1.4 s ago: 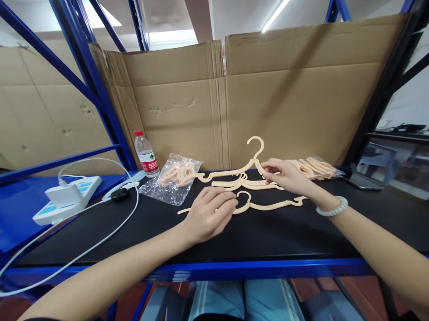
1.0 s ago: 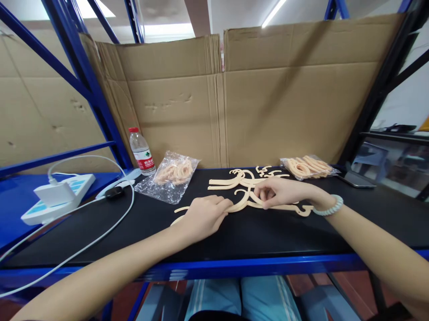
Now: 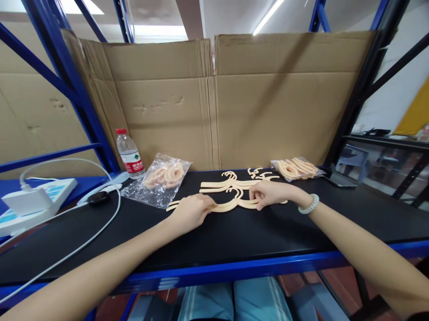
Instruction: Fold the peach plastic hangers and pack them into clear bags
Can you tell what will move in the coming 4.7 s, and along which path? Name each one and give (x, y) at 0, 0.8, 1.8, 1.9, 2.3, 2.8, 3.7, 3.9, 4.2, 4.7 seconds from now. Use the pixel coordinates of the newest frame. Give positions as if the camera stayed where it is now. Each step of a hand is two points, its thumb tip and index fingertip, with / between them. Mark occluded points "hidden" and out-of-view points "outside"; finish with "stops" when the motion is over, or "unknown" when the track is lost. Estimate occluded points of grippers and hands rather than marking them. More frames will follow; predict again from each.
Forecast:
peach plastic folding hanger: hidden hidden hidden hidden (232, 183) (240, 168) stops
small peach hanger end piece: hidden hidden (224, 195) (221, 194) (193, 178) (182, 174) (189, 175) stops
left hand: (210, 208)/(217, 209) (212, 206)/(217, 203) (225, 204)/(227, 199) (225, 205)/(224, 200) (210, 188)/(205, 188) (200, 180)/(198, 179) (205, 187)/(197, 186) stops
right hand: (258, 211)/(254, 204) (267, 175)/(259, 175) (225, 192)/(222, 196) (228, 188)/(222, 187) (245, 189)/(246, 190) (249, 175)/(247, 172) (249, 175)/(248, 175) stops

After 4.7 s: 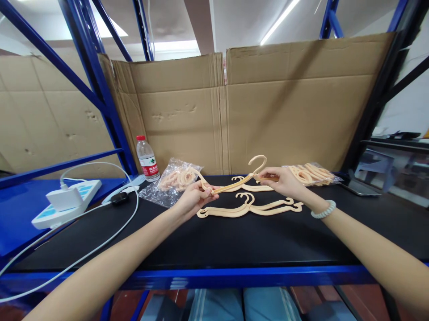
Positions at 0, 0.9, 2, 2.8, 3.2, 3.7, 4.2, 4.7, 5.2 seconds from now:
peach plastic folding hanger: (251, 176) (246, 172) (245, 181) (252, 209) (250, 206) stops
peach plastic folding hanger: hidden hidden hidden (241, 184) (241, 184) (241, 184) (241, 184) (241, 184) (244, 173)
small peach hanger end piece: (200, 177) (189, 184) hidden hidden hidden hidden hidden hidden hidden
small peach hanger end piece: hidden hidden hidden (261, 178) (261, 178) (260, 178) (237, 169) (202, 182) (191, 176)
left hand: (216, 191)/(208, 188) (211, 190)/(209, 188) (223, 200)/(226, 190) (225, 219)/(233, 210) (224, 214)/(233, 204) (225, 212)/(234, 204) (234, 205)/(237, 193) (216, 183)/(213, 188) (210, 177)/(205, 181)
right hand: (259, 180)/(258, 180) (257, 182)/(255, 182) (257, 193)/(257, 192) (275, 220)/(263, 206) (270, 204)/(264, 200) (258, 178)/(258, 175) (246, 177)/(245, 177) (250, 179)/(248, 181) (254, 181)/(257, 181)

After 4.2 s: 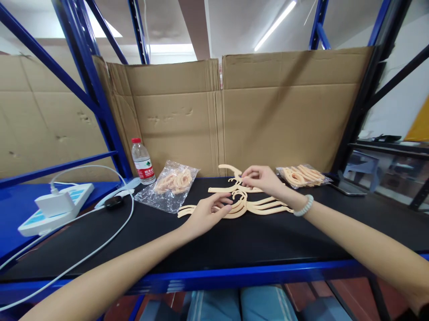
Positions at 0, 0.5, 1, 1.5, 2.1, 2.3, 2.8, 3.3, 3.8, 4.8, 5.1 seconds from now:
peach plastic folding hanger: (237, 186) (237, 186) (240, 175) (250, 178) (249, 181) (249, 182) (250, 181) (250, 182) (248, 182) (247, 173) (250, 173)
small peach hanger end piece: (233, 171) (199, 185) (188, 179) (198, 177) (201, 177) (201, 181) (199, 177) (202, 179) (200, 180) (191, 185) (191, 189)
left hand: (231, 207)/(233, 195) (213, 186)/(209, 190) (207, 179)/(201, 184) (214, 187)/(209, 189) (215, 191)/(207, 191) (216, 193)/(208, 193) (213, 192)/(206, 192) (217, 194)/(208, 195) (214, 193)/(206, 194) (210, 188)/(205, 188) (228, 220)/(234, 220)
right hand: (242, 179)/(241, 179) (245, 181)/(244, 183) (250, 183)/(252, 183) (257, 187)/(250, 184) (259, 189)/(250, 185) (256, 190)/(248, 188) (257, 188)/(248, 183) (256, 190)/(247, 186) (256, 189)/(248, 186) (255, 184)/(249, 178) (259, 184)/(253, 177)

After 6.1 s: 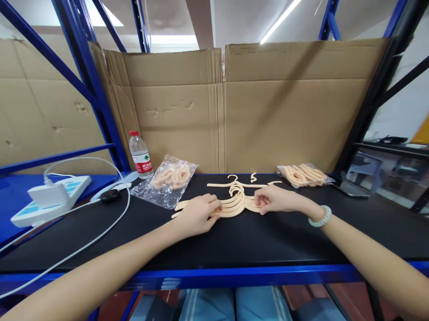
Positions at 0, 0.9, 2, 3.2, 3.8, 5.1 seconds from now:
peach plastic folding hanger: (235, 184) (235, 184) (238, 172) (250, 175) (247, 175) (245, 209)
small peach hanger end piece: (253, 177) (246, 169) (193, 180) (197, 174) (188, 177) hidden
left hand: (216, 215)/(220, 214) (221, 205)/(224, 203) (211, 184)/(207, 185) (211, 188)/(203, 188) (208, 186)/(200, 185) (227, 224)/(231, 206)
right hand: (261, 211)/(260, 208) (249, 170)/(246, 170) (249, 178)/(250, 178) (258, 184)/(257, 181) (256, 186)/(253, 182) (256, 214)/(251, 205)

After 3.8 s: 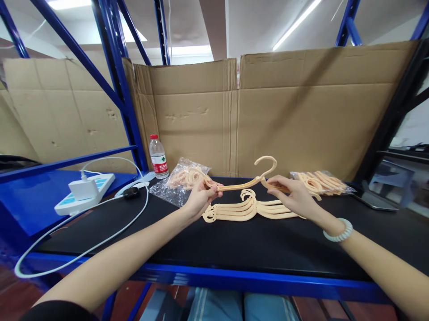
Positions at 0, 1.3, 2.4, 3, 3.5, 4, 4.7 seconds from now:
peach plastic folding hanger: (251, 200) (251, 200) (247, 182) stops
peach plastic folding hanger: (253, 203) (253, 203) (247, 184) stops
peach plastic folding hanger: (254, 207) (254, 207) (247, 186) stops
peach plastic folding hanger: (256, 211) (256, 211) (248, 189) stops
peach plastic folding hanger: (260, 179) (257, 214) (248, 191) stops
left hand: (222, 188)/(214, 186) (240, 226)/(243, 210) (240, 197)/(238, 186) unknown
right hand: (269, 190)/(266, 187) (269, 219)/(264, 209) (248, 193)/(254, 183) (275, 176)/(274, 171) (284, 184)/(280, 179) (285, 184)/(279, 180) (273, 200)/(273, 201)

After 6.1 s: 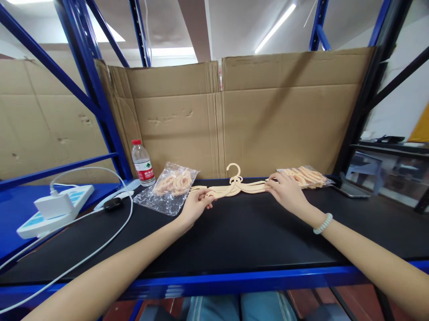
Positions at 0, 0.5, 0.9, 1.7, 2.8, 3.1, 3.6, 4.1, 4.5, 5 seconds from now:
peach plastic folding hanger: (240, 190) (240, 190) (240, 190) (240, 190) (240, 190) (240, 190) (240, 190) (240, 190) (240, 190) (246, 177)
peach plastic folding hanger: (236, 182) (235, 181) (239, 183) (235, 213) (237, 222) (237, 223) (235, 219) stops
left hand: (217, 197)/(216, 194) (215, 196)/(215, 191) (215, 193)/(212, 186) (231, 198)/(225, 194) (234, 207)/(232, 205) (237, 230)/(240, 211) (236, 237)/(242, 213) (231, 213)/(233, 198) (222, 200)/(219, 198) (215, 192)/(209, 195)
right hand: (267, 187)/(265, 189) (269, 185)/(260, 182) (267, 191)/(262, 181) (242, 204)/(240, 184) (239, 208)/(234, 208) (243, 222)/(236, 220) (242, 220)/(235, 218) (255, 196)/(248, 193) (263, 193)/(262, 194) (270, 182)/(270, 184)

